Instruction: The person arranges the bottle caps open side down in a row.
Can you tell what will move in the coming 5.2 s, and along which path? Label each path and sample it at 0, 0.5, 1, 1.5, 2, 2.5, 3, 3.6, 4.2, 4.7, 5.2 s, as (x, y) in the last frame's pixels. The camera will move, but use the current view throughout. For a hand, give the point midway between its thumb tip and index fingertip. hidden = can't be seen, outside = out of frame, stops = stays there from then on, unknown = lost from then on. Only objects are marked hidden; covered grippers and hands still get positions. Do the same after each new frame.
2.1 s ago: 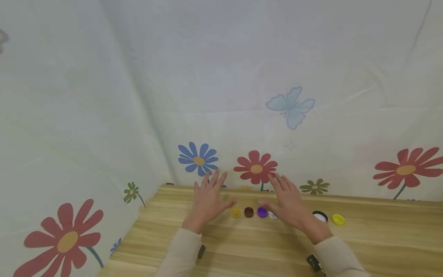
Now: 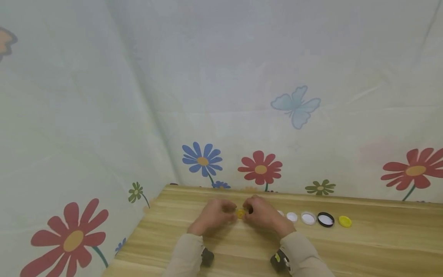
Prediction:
small orange-yellow bottle cap: (240, 214) (240, 214) (239, 213) (240, 211) (241, 207) (241, 208) (239, 211) (236, 221) (234, 227) (234, 230) (233, 231)
left hand: (232, 211) (233, 213) (233, 212) (235, 210) (236, 206) (237, 207) (234, 210) (231, 220) (229, 227) (228, 230) (228, 230)
right hand: (240, 211) (239, 213) (238, 211) (238, 210) (237, 207) (238, 205) (236, 211) (233, 221) (232, 227) stops

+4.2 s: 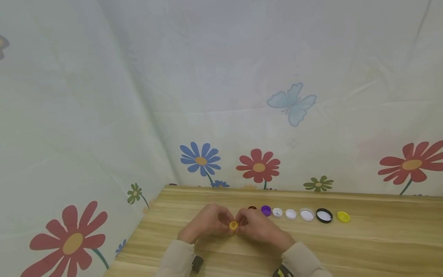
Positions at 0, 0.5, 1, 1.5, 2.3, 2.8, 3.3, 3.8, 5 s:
left hand: (229, 226) (228, 229) (227, 229) (226, 230) (226, 231) (237, 212) (246, 206) stops
right hand: (232, 226) (232, 228) (231, 229) (230, 229) (230, 230) (238, 214) (251, 203) (251, 205) (248, 204)

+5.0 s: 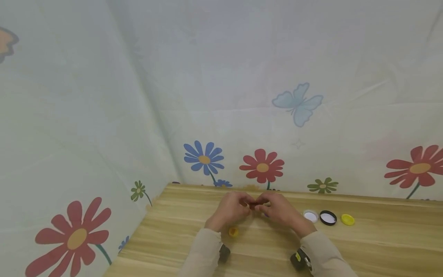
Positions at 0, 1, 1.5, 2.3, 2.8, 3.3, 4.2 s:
brown bottle cap: (254, 205) (253, 205) (254, 206) (254, 216) (253, 221) (252, 226) (253, 230)
left hand: (247, 204) (247, 203) (248, 204) (248, 216) (246, 221) (247, 226) (248, 230)
right hand: (250, 204) (250, 203) (251, 202) (250, 216) (248, 222) (249, 227) (251, 231)

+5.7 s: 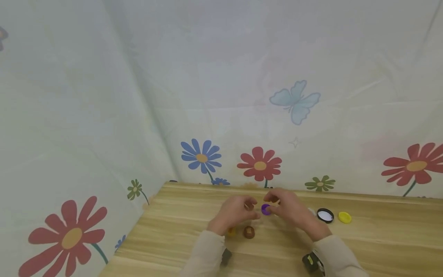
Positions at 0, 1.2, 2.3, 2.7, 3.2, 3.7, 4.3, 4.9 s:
purple bottle cap: (266, 209) (265, 209) (270, 212) (268, 215) (267, 220) (266, 227) (266, 231) (267, 232)
left hand: (253, 208) (259, 208) (264, 211) (260, 212) (260, 220) (260, 227) (259, 229) (259, 231)
right hand: (260, 204) (261, 207) (265, 212) (264, 211) (262, 221) (262, 228) (262, 231) (263, 232)

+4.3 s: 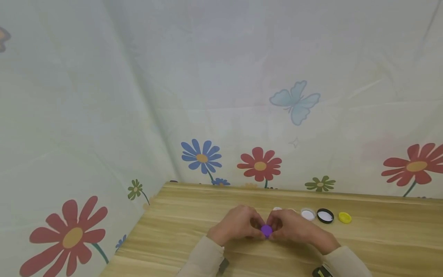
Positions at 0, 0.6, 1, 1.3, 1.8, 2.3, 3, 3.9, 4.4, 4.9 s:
left hand: (260, 229) (259, 231) (259, 231) (260, 229) (264, 218) (271, 204) (270, 207) (267, 203) (268, 207) (269, 208)
right hand: (262, 231) (263, 232) (263, 233) (263, 232) (270, 216) (277, 203) (271, 208) stops

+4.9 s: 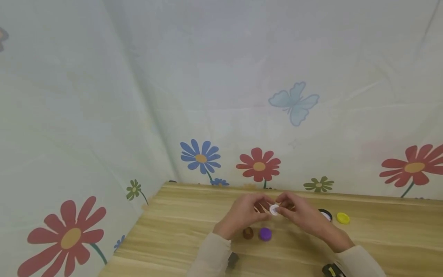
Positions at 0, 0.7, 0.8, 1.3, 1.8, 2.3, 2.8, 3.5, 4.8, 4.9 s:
white bottle cap with printed logo: (275, 209) (280, 221) (279, 222) (281, 229) (280, 232) (280, 235) stops
left hand: (268, 209) (272, 221) (272, 222) (273, 227) (273, 230) (272, 232) (273, 233) (275, 232) (278, 212) (279, 212)
right hand: (269, 205) (275, 221) (276, 222) (277, 228) (276, 231) (278, 233) (278, 234) (278, 233) (287, 212) (287, 212)

